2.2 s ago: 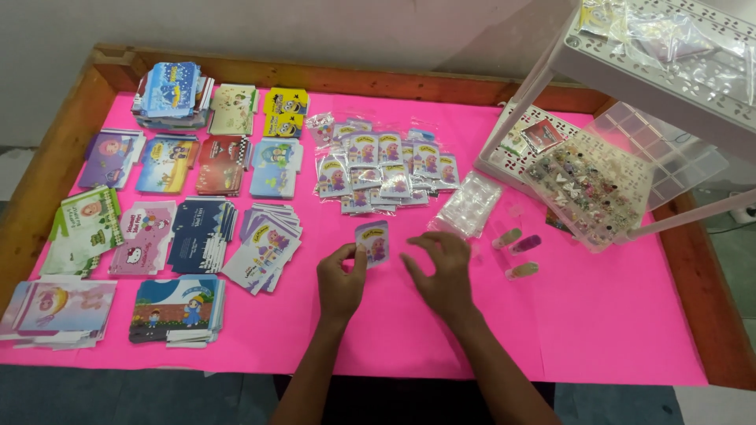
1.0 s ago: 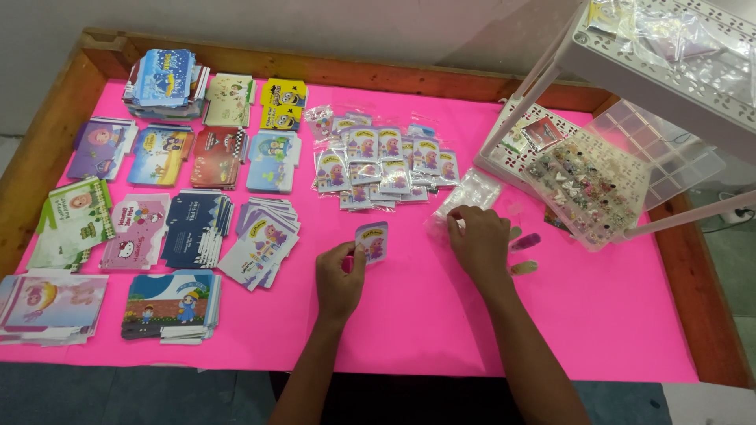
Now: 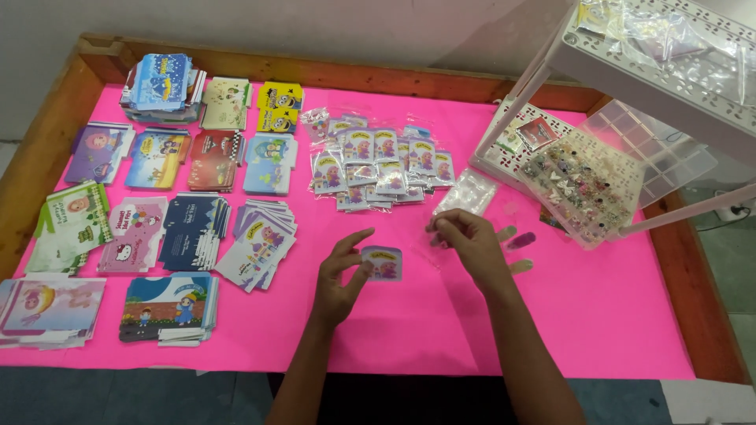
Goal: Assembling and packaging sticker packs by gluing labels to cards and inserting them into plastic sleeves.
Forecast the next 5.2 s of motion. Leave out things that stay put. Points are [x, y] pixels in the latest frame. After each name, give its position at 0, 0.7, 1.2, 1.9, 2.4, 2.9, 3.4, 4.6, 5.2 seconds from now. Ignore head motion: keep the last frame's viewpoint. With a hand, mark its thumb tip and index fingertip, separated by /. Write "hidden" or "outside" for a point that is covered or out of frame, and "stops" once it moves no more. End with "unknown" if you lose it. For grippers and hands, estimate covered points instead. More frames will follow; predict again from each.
folded purple cartoon card: [382, 263] [388, 252] [407, 254] [388, 281] [405, 257] [393, 220] [390, 224] [373, 265] [370, 279]
clear plastic sleeve: [438, 242] [388, 237] [373, 247] [375, 247] [366, 252] [378, 263] [377, 262] [371, 260] [370, 274]
left hand: [372, 261]/[375, 267] [375, 259]/[383, 255] [367, 257]/[374, 245] [373, 257]/[381, 256] [368, 253]/[370, 251] [375, 257]/[377, 255] stops
right hand: [437, 223]/[429, 219] [392, 257]/[399, 238] [410, 252]/[409, 248] [390, 282]/[388, 275] [411, 259]/[415, 254] [400, 219]/[402, 216] [392, 223]/[398, 223] [376, 254]/[377, 241] [374, 263]/[378, 257]

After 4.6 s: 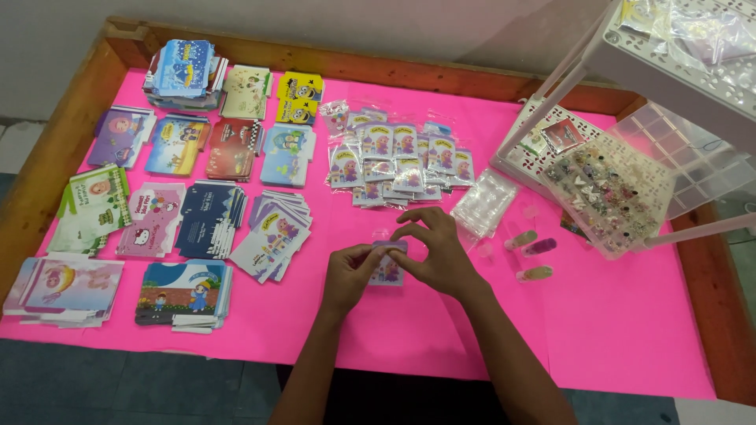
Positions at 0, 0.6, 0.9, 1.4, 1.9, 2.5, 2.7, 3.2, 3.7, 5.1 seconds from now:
folded purple cartoon card: [386, 264] [383, 278] [378, 267] [395, 190] [392, 166] stops
clear plastic sleeve: [385, 260] [383, 273] [379, 259] [396, 188] [392, 163] stops
purple cartoon card with white back and flaps: [269, 243] [269, 243] [269, 243] [269, 243] [269, 243] [269, 235] [271, 234] [265, 236] [244, 240] [392, 281]
left hand: [389, 247]/[394, 253] [386, 255]/[392, 254] [374, 245]/[378, 240] [356, 242]/[351, 226] [371, 247]/[375, 241] [297, 248]/[277, 234] [297, 248]/[284, 240] [285, 241]/[285, 242] [265, 233]/[258, 237] [363, 265]/[380, 242]
right hand: [390, 253]/[392, 241] [388, 263]/[392, 256] [396, 261]/[400, 235] [413, 194]/[413, 189] [400, 219]/[398, 205] [388, 271]/[384, 264] [390, 271]/[385, 265] [391, 273]/[387, 267] [390, 272]/[386, 266] [410, 265]/[392, 247]

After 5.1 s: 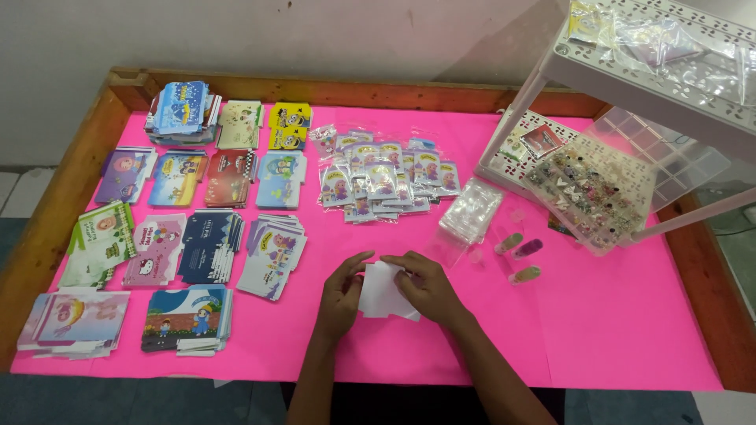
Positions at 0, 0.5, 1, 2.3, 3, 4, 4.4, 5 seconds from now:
purple cartoon card with white back and flaps: [385, 290] [394, 289] [384, 261] stops
left hand: [357, 278]/[371, 254] [378, 282]/[381, 274] [362, 281]/[366, 276] [378, 290]/[379, 279] [374, 289]/[377, 278] [366, 295]/[376, 282] [376, 289]/[377, 287] [380, 285]/[374, 285]
right hand: [401, 274]/[383, 258] [393, 271]/[381, 250] [390, 284]/[386, 273] [395, 287]/[395, 277] stops

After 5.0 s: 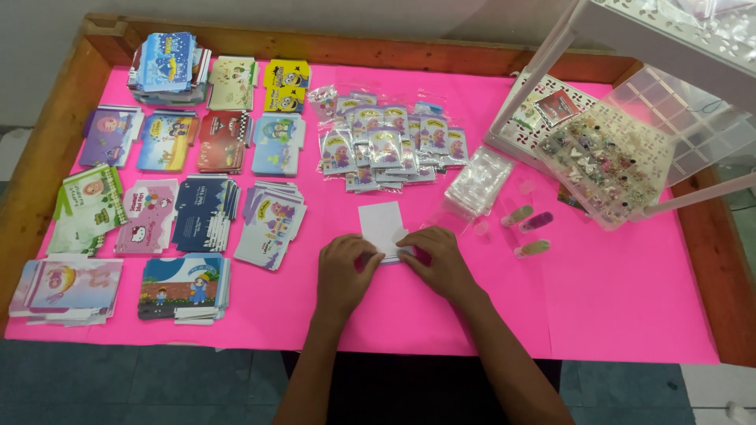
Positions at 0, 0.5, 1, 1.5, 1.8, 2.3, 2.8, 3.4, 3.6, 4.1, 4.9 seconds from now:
purple cartoon card with white back and flaps: [383, 231] [383, 231] [382, 232] [382, 231] [382, 233] [385, 243] [379, 244] [377, 249] [380, 249] [386, 243] [386, 240]
left hand: [382, 256]/[376, 256] [382, 258]/[375, 246] [381, 259]/[374, 246] [390, 258]/[377, 244] [365, 266]/[371, 246] [383, 273]/[379, 268] [368, 274]/[366, 272] [366, 283]/[366, 278] [366, 282]/[365, 279] [368, 271]/[363, 270] [368, 263]/[362, 262]
right hand: [399, 258]/[399, 247] [392, 260]/[398, 244] [398, 260]/[398, 244] [402, 259]/[399, 246] [401, 259]/[400, 247] [420, 246]/[412, 243] [396, 273]/[384, 262] [380, 274]/[380, 271] [385, 275]/[385, 274] [387, 271]/[386, 265] [384, 261]/[384, 252]

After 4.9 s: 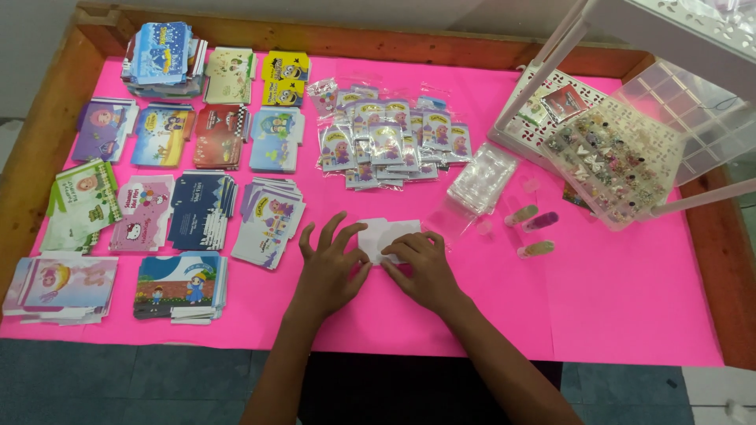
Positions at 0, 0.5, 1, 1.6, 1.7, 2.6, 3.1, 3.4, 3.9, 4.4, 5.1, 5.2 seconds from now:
left hand: [368, 264]/[363, 263] [367, 261]/[348, 220] [381, 262]/[349, 223] [371, 257]/[354, 226] [340, 239]/[348, 229] [358, 260]/[364, 245] [357, 261]/[358, 245] [363, 265]/[362, 241] [366, 267]/[359, 247] stops
right hand: [385, 262]/[385, 253] [385, 260]/[384, 250] [389, 260]/[386, 250] [389, 261]/[387, 251] [390, 262]/[387, 253] [381, 282]/[376, 275] [380, 281]/[372, 270] [408, 248]/[402, 237] [399, 249]/[400, 231] [392, 238]/[385, 217] [404, 251]/[410, 199] [401, 260]/[395, 209]

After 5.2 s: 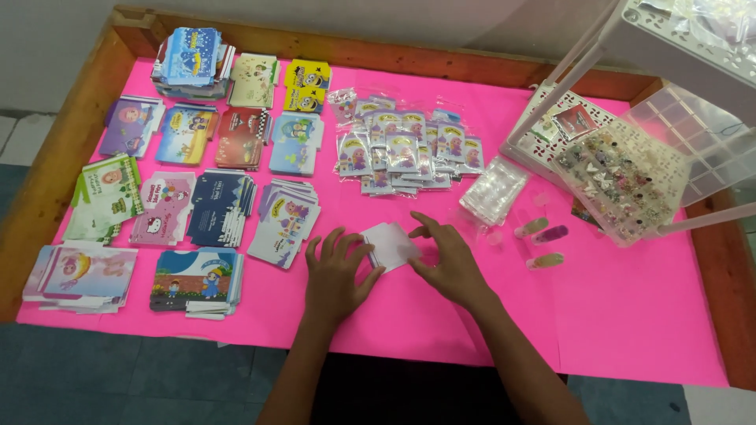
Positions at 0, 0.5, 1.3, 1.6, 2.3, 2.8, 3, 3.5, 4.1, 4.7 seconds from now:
left hand: [378, 268]/[370, 249] [372, 264]/[367, 255] [370, 262]/[368, 260] [369, 260]/[369, 258] [365, 259]/[368, 255] [364, 257]/[366, 252] [364, 256]/[367, 252] [369, 268]/[369, 244] [369, 270]/[366, 246] [356, 248]/[351, 241]
right hand: [414, 265]/[411, 214] [391, 274]/[383, 259] [385, 278]/[380, 270] [382, 276]/[380, 269] [382, 273]/[376, 265] [391, 276]/[375, 262] [394, 272]/[376, 260] [386, 270]/[375, 260] stops

